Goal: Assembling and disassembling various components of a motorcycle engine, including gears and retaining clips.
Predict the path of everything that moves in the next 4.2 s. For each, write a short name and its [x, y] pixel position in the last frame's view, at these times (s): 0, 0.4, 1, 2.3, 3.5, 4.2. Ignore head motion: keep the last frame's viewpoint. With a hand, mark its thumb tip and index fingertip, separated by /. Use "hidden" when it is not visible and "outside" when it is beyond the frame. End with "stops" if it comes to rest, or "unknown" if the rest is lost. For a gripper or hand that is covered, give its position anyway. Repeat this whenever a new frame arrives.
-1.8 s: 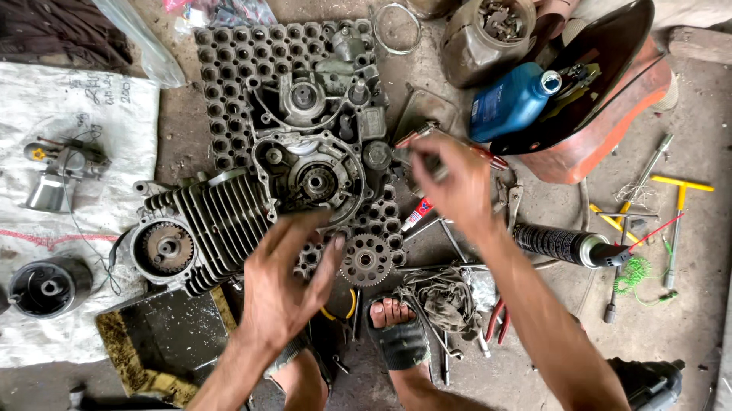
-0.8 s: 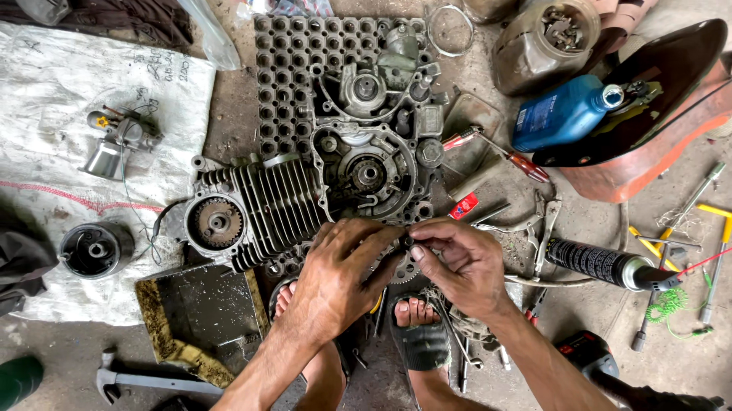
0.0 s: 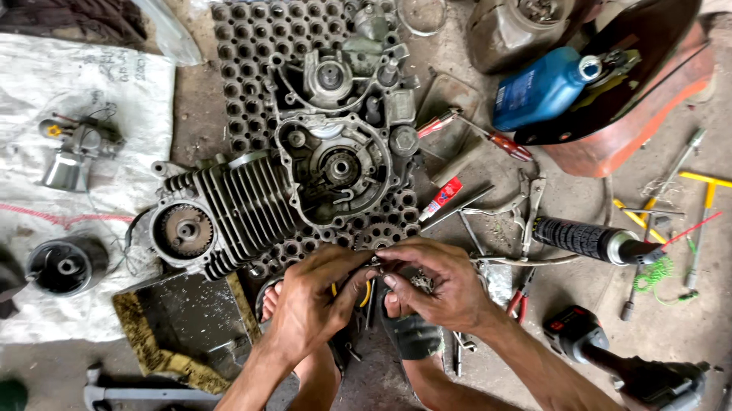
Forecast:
T-handle socket wrench: [447, 314] [447, 314] [447, 314] [447, 314] [499, 261] [495, 136]
dirty grey rag: [426, 283] [426, 283] [426, 283] [459, 269] [518, 246] hidden
small bolt with retaining clip: [375, 261] [373, 261] [376, 278] [412, 263] hidden hidden
left hand: [373, 276]/[371, 257] [366, 267]/[375, 262] [368, 300]/[368, 266] [409, 273]/[407, 256] [364, 224]/[368, 212] [372, 171]/[375, 164]
right hand: [386, 280]/[379, 256] [382, 276]/[379, 258] [379, 290]/[381, 273] [457, 275]/[467, 250] [479, 275]/[484, 272] [468, 148]/[457, 172]

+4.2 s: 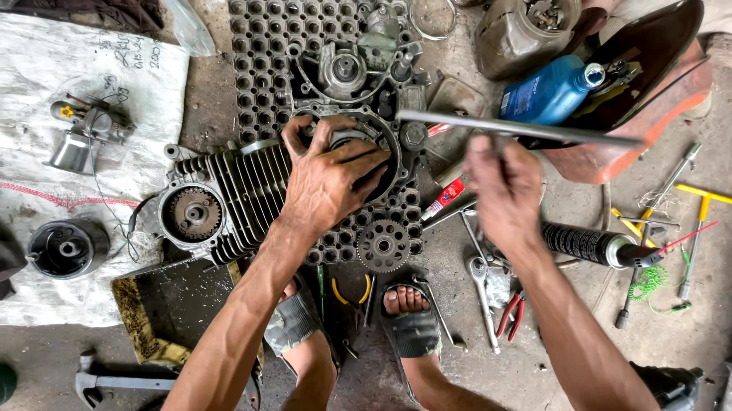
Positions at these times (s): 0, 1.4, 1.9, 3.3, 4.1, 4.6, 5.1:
T-handle socket wrench: [509, 132] [445, 163] [455, 160] [444, 162] [424, 175] stops
left hand: [384, 164]/[388, 157] [370, 178]/[367, 161] [360, 179]/[365, 165] [349, 183]/[349, 115] [354, 171]/[347, 108] [356, 172]/[345, 106] [361, 174]/[352, 111]
right hand: [481, 144]/[468, 168] [389, 163]/[390, 152] [384, 162]/[387, 153] [379, 168]/[388, 152] [377, 169]/[386, 155] [379, 168]/[385, 160] unknown

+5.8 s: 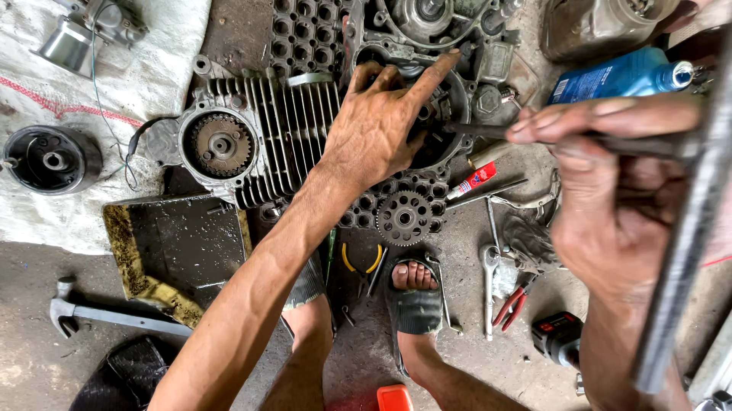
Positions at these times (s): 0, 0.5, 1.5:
T-handle socket wrench: [583, 140] [594, 135] [591, 92]
left hand: [417, 134]/[449, 54] [413, 130]/[446, 56] [493, 141]/[495, 105]
right hand: [585, 142]/[603, 124] [588, 111]/[603, 64] [540, 75]/[573, 69]

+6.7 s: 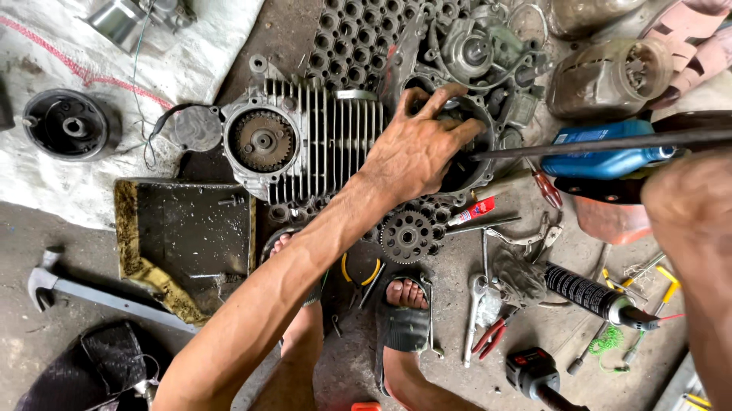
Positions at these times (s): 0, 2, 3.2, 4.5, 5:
T-handle socket wrench: [618, 144] [630, 153] hidden [684, 213] [642, 229]
left hand: [434, 152]/[477, 124] [439, 166]/[491, 120] [446, 173]/[504, 100] [552, 186]/[559, 139] [557, 212]/[529, 215]
right hand: [708, 167]/[715, 181] [606, 174]/[666, 151] unknown

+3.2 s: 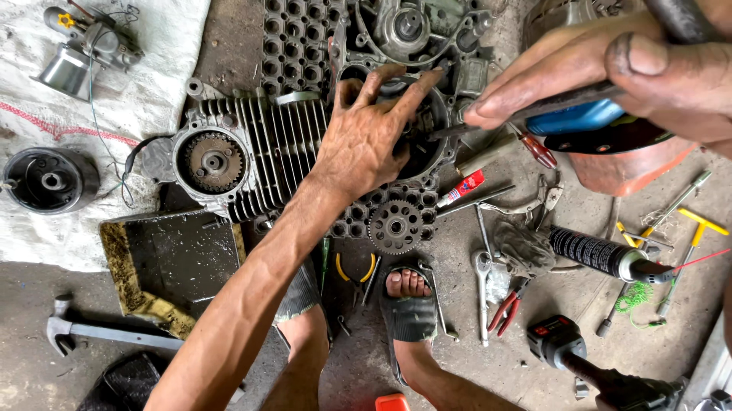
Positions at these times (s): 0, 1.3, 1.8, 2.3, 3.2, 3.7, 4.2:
T-handle socket wrench: hidden [625, 137] [577, 181] [478, 147] [444, 146] [442, 165] [477, 145]
left hand: [402, 154]/[432, 68] [485, 147]/[483, 97] [513, 172]/[485, 181] [563, 157]/[554, 88] [637, 62]/[639, 72] [628, 159]/[609, 157] [625, 120]/[610, 115]

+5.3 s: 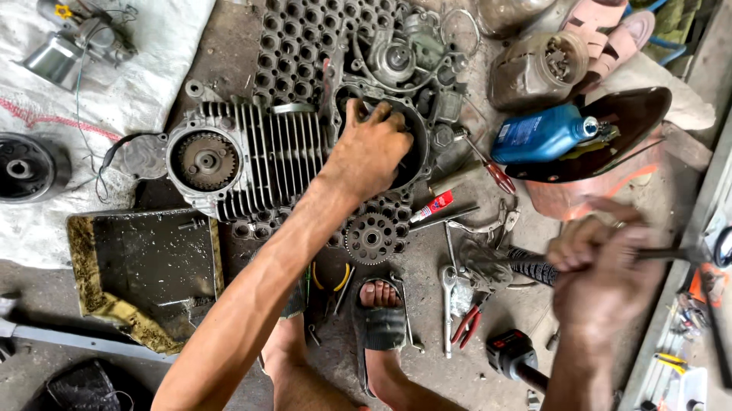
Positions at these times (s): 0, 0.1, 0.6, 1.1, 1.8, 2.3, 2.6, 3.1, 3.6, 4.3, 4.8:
large steel gear with holes: [371, 239] [371, 239] [371, 239] [371, 239] [420, 258] [424, 156] [412, 141] [434, 116] [444, 108] [403, 114] [387, 139]
T-handle socket wrench: [618, 253] [560, 261] [448, 258] [416, 304] stops
left hand: [381, 159]/[396, 155] [393, 170]/[404, 149] [393, 167]/[406, 156] [340, 252]/[343, 234] [275, 265]/[272, 250] [218, 294]/[210, 280] [229, 273]/[223, 259] [302, 208]/[295, 185] [274, 117]/[271, 98] [243, 123]/[248, 108] [239, 124]/[245, 109]
right hand: [639, 220]/[592, 207] [572, 228]/[525, 224] [436, 258]/[443, 254] [393, 263]/[411, 232] [380, 286]/[421, 215] [403, 219]/[379, 115] [386, 202]/[367, 98] [450, 103]/[410, 86] [479, 75]/[403, 59] [374, 147]/[382, 68] [348, 188]/[349, 91]

